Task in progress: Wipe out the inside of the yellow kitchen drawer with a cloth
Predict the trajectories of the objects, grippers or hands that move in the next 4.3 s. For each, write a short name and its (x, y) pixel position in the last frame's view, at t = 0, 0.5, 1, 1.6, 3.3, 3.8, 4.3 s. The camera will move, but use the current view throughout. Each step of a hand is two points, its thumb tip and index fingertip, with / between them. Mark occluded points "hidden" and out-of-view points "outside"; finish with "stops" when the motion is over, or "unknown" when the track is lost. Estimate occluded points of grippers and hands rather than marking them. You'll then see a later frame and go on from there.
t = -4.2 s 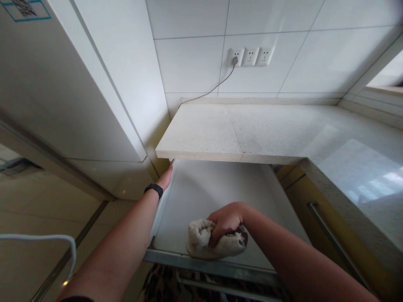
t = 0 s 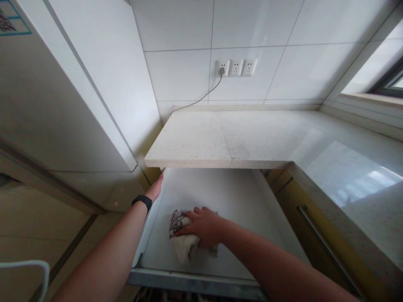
beige cloth with brown pattern: (187, 235) (206, 200) (203, 201) (208, 198) (184, 175) (163, 222) (167, 206)
right hand: (194, 247)/(175, 234) (207, 211)/(201, 191) (206, 211)/(197, 193) (209, 207)/(203, 188) (183, 173)/(187, 169) (168, 232)/(159, 214) (171, 218)/(164, 204)

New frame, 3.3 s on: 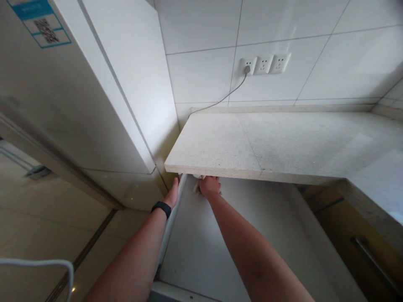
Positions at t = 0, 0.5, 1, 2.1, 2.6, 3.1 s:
beige cloth with brown pattern: (203, 182) (182, 233) (186, 216) hidden (224, 216) (211, 245)
right hand: (202, 180)/(206, 175) (188, 245)/(178, 224) (190, 230)/(183, 213) unknown

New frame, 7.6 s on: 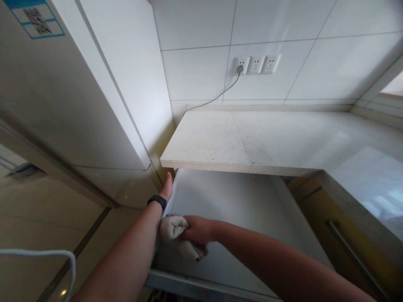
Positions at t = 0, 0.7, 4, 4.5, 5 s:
beige cloth with brown pattern: (182, 236) (220, 268) hidden (227, 213) (239, 217)
right hand: (179, 243)/(173, 237) (227, 288)/(212, 276) (292, 209)/(279, 202) (321, 195)/(308, 184) (320, 196)/(308, 187)

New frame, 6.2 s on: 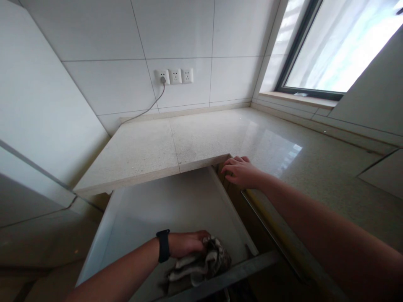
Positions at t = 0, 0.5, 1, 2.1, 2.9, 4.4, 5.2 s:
beige cloth with brown pattern: (205, 262) (209, 256) (211, 256) (222, 254) (239, 251) (205, 177) (203, 175)
left hand: (207, 259)/(218, 252) (219, 267)/(219, 251) (219, 273)/(221, 261) (222, 262)/(226, 253) (234, 262)/(240, 243) (205, 176)/(207, 172) (204, 168)/(204, 165)

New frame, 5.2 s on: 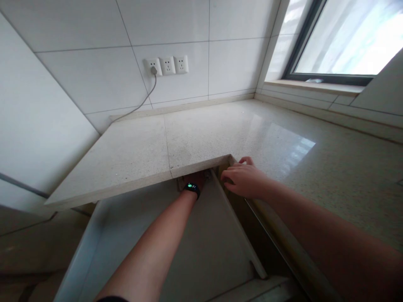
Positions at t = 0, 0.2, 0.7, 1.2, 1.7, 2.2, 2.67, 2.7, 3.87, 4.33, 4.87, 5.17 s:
beige cloth with brown pattern: (200, 178) (201, 186) (203, 213) (206, 224) (207, 223) (237, 278) (266, 274) (267, 272) (267, 262) outside outside (209, 295)

